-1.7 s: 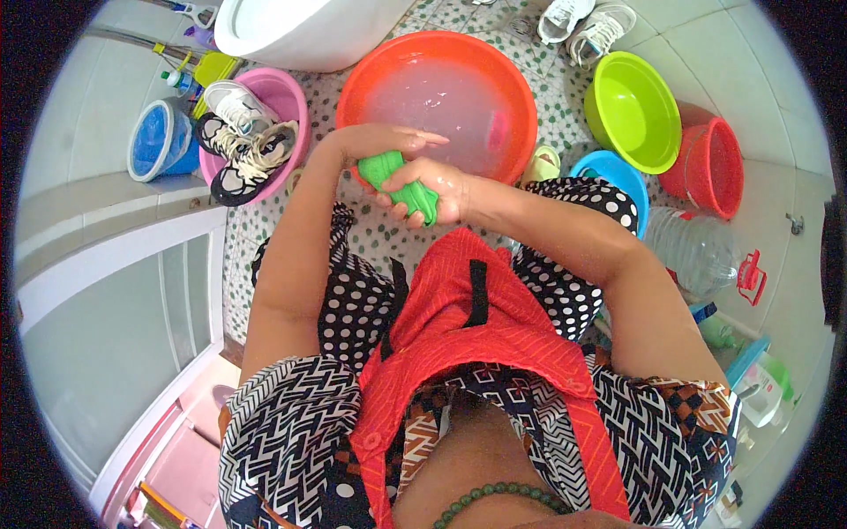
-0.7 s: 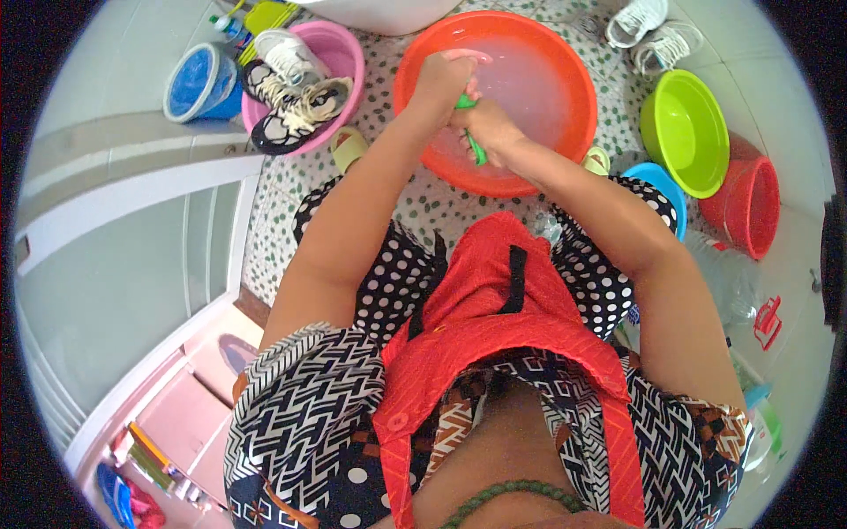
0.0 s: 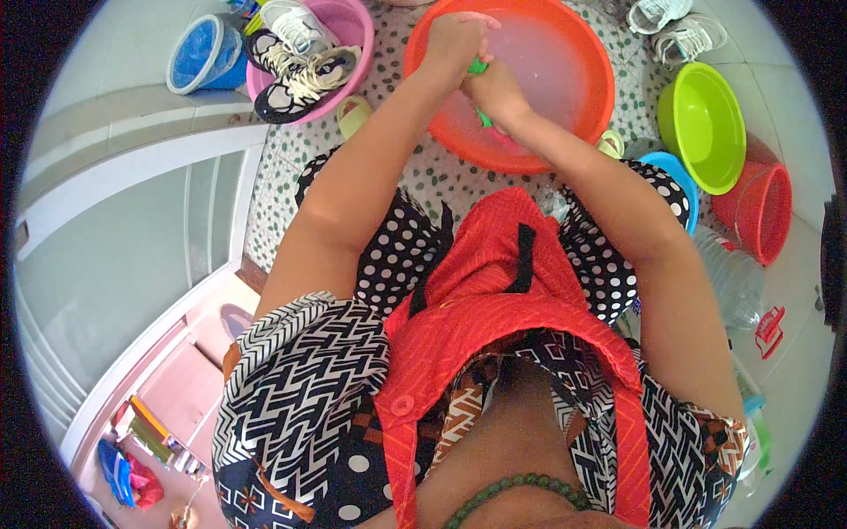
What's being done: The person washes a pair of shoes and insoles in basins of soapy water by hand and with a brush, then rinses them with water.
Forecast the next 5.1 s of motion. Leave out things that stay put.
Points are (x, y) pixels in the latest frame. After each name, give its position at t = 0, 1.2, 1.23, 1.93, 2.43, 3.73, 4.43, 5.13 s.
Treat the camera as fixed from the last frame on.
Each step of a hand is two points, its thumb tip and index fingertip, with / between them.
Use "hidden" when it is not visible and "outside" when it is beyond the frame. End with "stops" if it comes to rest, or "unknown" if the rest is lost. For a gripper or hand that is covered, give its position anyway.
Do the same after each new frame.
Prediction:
green insole: (479, 90) (697, 148) (694, 153) (671, 213) (673, 206) stops
pink scrub brush: (480, 84) (480, 84) (480, 84) (480, 84) (480, 84) (471, 125) (566, 97) (560, 60)
left hand: (480, 30)/(494, 31) (479, 47)/(479, 41) (477, 50)/(477, 45) (660, 152)/(650, 157) (553, 149)/(550, 140) (474, 115)/(464, 106) (540, 107)/(540, 103) (513, 109)/(513, 82)
right hand: (457, 77)/(464, 79) (696, 128)/(685, 120) (691, 135)/(681, 128) (667, 200)/(650, 193) (628, 175)/(624, 172) (530, 121)/(527, 117) (551, 107)/(550, 96) (546, 76)/(546, 74)

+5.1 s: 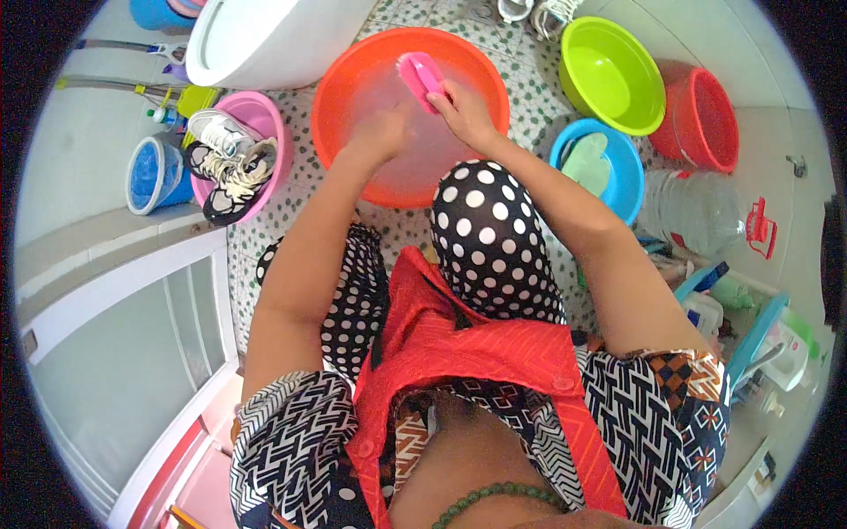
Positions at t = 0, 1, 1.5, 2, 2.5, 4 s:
left hand: (412, 138)/(407, 115) (425, 164)/(436, 145) (412, 156)/(426, 133) (382, 148)/(387, 128) (387, 144)/(393, 133) (382, 145)/(384, 139)
right hand: (430, 99)/(435, 97) (565, 176)/(569, 176) (525, 94)/(519, 97) (365, 111)/(361, 101) (386, 144)/(365, 126) (383, 139)/(370, 120)

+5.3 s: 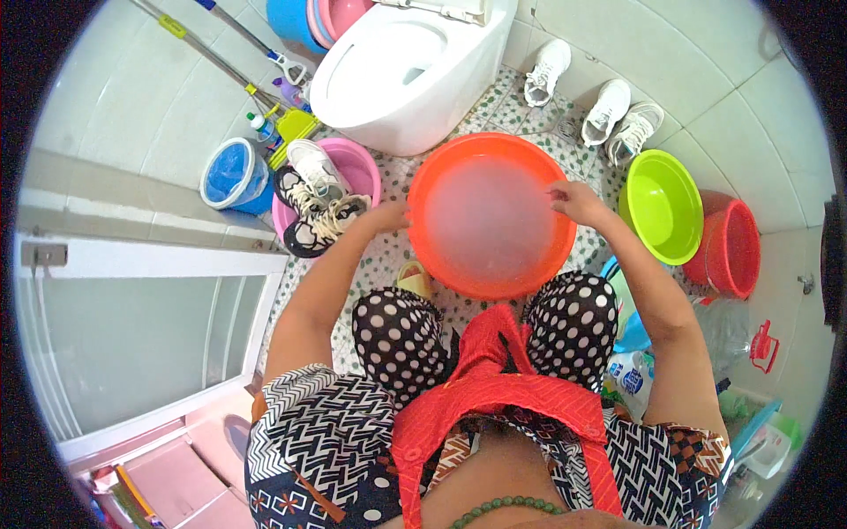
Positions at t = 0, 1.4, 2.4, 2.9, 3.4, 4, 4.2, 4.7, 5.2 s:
large orange plastic basin: (491, 216) (489, 224) (481, 156) (470, 123) (473, 104) (427, 58) (420, 58) (476, 161) (508, 141)
left hand: (413, 227)/(417, 213) (414, 213)/(413, 208) (319, 145)/(335, 140) (303, 118)/(321, 116) (301, 97)/(320, 97) (283, 79)/(290, 75) (282, 81)/(290, 76) (325, 119)/(340, 115) (365, 130)/(377, 120)
right hand: (553, 207)/(550, 194) (566, 220)/(569, 213) (597, 76)/(588, 74) (565, 13)/(554, 30) outside/(565, 5) outside outside (614, 111)/(593, 111) (648, 89)/(633, 90)

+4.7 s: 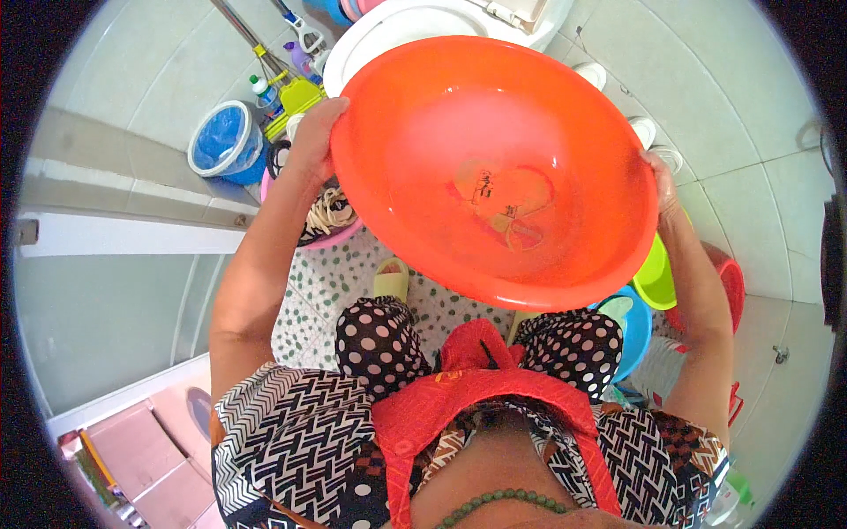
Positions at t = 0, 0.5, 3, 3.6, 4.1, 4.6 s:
large orange plastic basin: (494, 173) (531, 159) (580, 129) (514, 219) (499, 228) (494, 230)
left hand: (346, 102)/(362, 100) (387, 122)/(400, 112) (449, 105)/(456, 96) (444, 219)/(443, 206) (418, 247)/(420, 238) (497, 259)/(501, 229)
right hand: (641, 152)/(620, 146) (681, 140)/(664, 135) (729, 119)/(717, 112) (605, 250)/(602, 251) (562, 274)/(565, 270) (523, 238)/(523, 215)

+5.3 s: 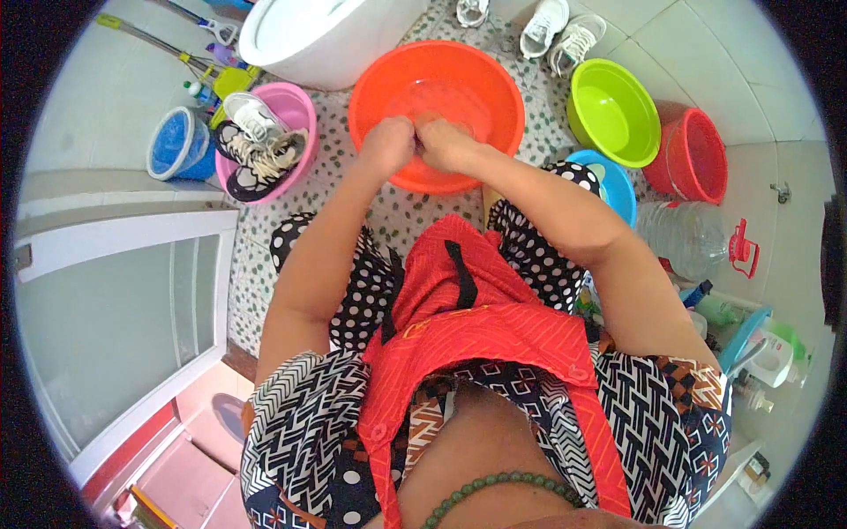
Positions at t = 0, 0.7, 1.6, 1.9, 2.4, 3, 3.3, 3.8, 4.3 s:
left hand: (406, 138)/(405, 134) (406, 149)/(399, 147) (402, 154)/(396, 152) stops
right hand: (423, 143)/(423, 139) (427, 164)/(426, 158) stops

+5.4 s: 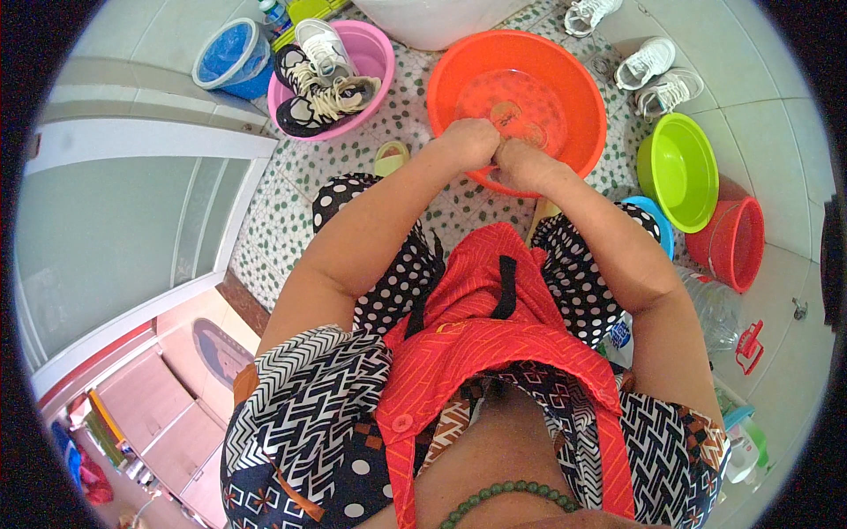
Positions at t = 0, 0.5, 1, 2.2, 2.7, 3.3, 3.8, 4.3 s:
left hand: (484, 154)/(480, 148) (484, 154)/(482, 149) (484, 152)/(482, 149) (484, 155)/(481, 151) (484, 155)/(480, 151) (485, 152)/(480, 150) (483, 150)/(479, 144) (488, 124)/(477, 121)
right hand: (496, 176)/(499, 166) (493, 178)/(500, 165) (499, 173)/(501, 165) (498, 177)/(502, 167) (499, 176)/(501, 166) (496, 177)/(500, 166) (501, 167)/(497, 161) (490, 141)/(494, 130)

